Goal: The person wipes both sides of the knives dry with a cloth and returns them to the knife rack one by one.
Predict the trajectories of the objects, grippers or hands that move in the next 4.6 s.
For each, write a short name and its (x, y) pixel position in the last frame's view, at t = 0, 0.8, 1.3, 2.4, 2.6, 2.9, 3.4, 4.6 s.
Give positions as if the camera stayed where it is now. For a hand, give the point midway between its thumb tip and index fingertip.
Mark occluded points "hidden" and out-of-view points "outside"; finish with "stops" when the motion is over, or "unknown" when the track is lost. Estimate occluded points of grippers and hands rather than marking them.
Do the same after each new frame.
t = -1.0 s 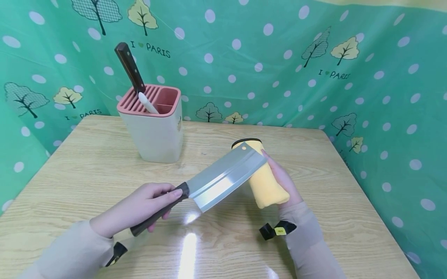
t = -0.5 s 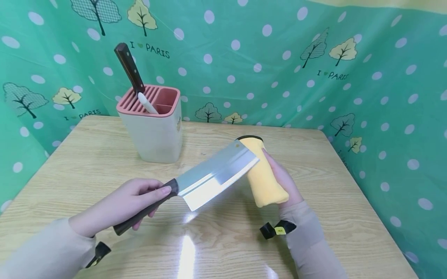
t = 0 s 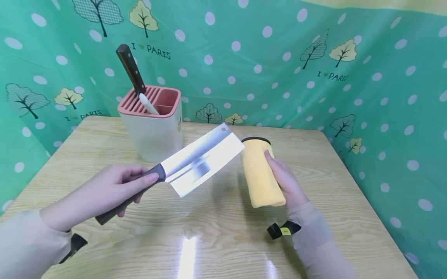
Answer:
cleaver with dark handle: (185, 166) (156, 130) (130, 92) (96, 82) (96, 82) (97, 84) (104, 84) hidden
folded yellow cloth: (261, 173) (264, 179) (267, 183) (268, 186) stops
left hand: (152, 182) (122, 145) (93, 106) (58, 75) (57, 76) (60, 73) (71, 71) unknown
right hand: (260, 157) (262, 167) (265, 172) (267, 173) (267, 172) (268, 173) (268, 175) (270, 178)

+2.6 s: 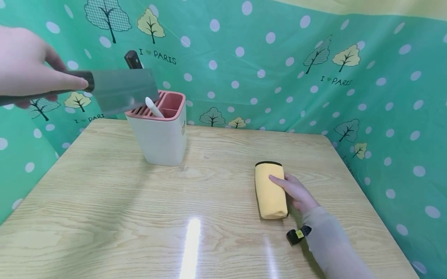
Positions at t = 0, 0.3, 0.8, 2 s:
left hand: (69, 81) (72, 78) (82, 76) unknown

